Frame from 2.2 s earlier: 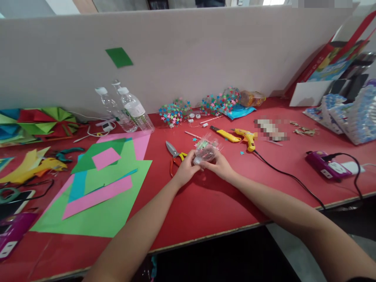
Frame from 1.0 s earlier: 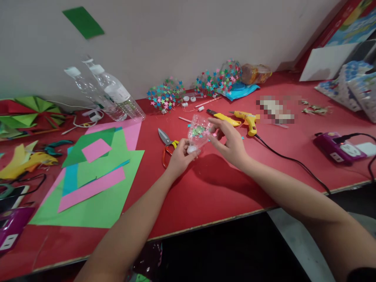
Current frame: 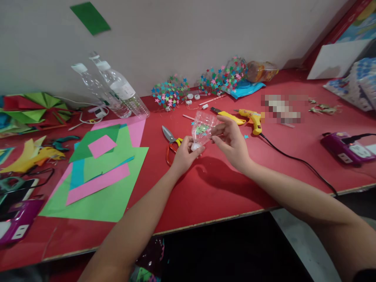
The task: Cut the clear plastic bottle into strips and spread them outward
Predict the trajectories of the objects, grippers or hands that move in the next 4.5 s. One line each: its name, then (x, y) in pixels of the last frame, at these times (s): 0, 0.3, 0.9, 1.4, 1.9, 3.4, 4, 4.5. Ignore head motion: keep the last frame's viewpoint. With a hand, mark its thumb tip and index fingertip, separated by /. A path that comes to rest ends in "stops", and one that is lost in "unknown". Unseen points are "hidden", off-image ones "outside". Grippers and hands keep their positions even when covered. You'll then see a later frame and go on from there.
right hand: (214, 138)/(217, 120) (207, 144)/(208, 139) (209, 143)/(208, 145) (206, 147)/(206, 152) (206, 147)/(205, 149) (210, 143)/(206, 142) (209, 143)/(206, 142) (209, 143)/(204, 137)

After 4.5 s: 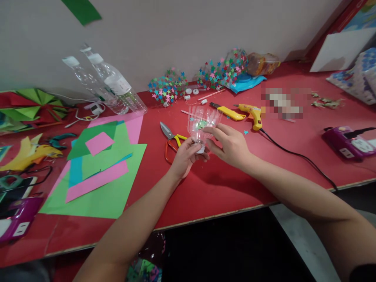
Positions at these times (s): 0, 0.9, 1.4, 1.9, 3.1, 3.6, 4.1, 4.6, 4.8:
right hand: (207, 139)/(203, 132) (207, 141)/(202, 135) (211, 138)/(207, 137) (209, 141)/(209, 142) (211, 139)/(213, 121) (211, 139)/(212, 119) (208, 147)/(205, 128) (209, 144)/(209, 123) (209, 146)/(209, 127)

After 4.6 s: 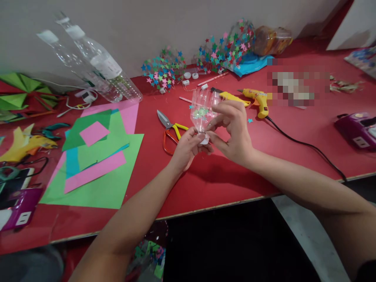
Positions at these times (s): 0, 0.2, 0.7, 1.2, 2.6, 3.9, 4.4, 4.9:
right hand: (211, 133)/(211, 108) (211, 134)/(211, 113) (214, 124)/(202, 122) (209, 127)/(205, 120) (207, 130)/(209, 132) (210, 124)/(207, 121) stops

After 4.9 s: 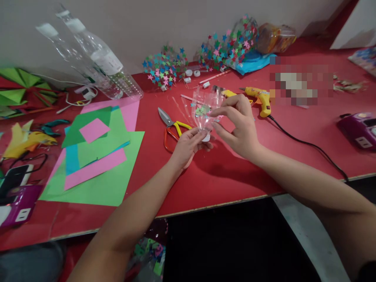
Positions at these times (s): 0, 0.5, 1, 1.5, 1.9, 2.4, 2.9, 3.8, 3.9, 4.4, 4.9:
right hand: (212, 123)/(210, 118) (212, 125)/(212, 128) (207, 131)/(208, 134) (210, 127)/(210, 130) (214, 120)/(211, 119) (214, 119)/(212, 119) (214, 119)/(213, 120) (206, 130)/(208, 134) (208, 127)/(210, 130) (209, 128)/(208, 128) (213, 123)/(212, 123)

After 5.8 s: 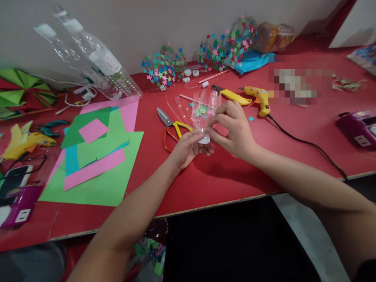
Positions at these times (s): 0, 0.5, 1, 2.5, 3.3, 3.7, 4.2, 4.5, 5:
left hand: (207, 132)/(209, 139) (205, 131)/(207, 137) (208, 132)/(207, 134) (206, 129)/(203, 133) (205, 129)/(207, 134) stops
right hand: (209, 126)/(209, 129) (207, 130)/(208, 137) (208, 129)/(209, 134) (209, 125)/(207, 125) (208, 128)/(208, 132) (209, 127)/(209, 132) (210, 123)/(208, 127) (211, 123)/(206, 125) (209, 125)/(206, 124)

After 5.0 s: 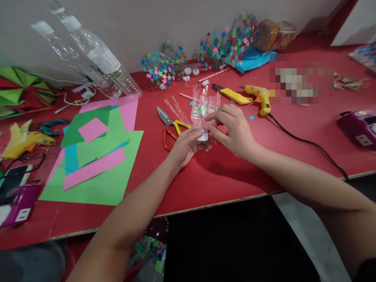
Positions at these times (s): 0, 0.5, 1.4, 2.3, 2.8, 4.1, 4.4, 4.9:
right hand: (209, 124)/(206, 123) (209, 127)/(209, 129) (207, 127)/(209, 131) (212, 121)/(207, 122) (214, 122)/(208, 120) (206, 130)/(207, 135) (207, 127)/(210, 131) (207, 128)/(207, 131)

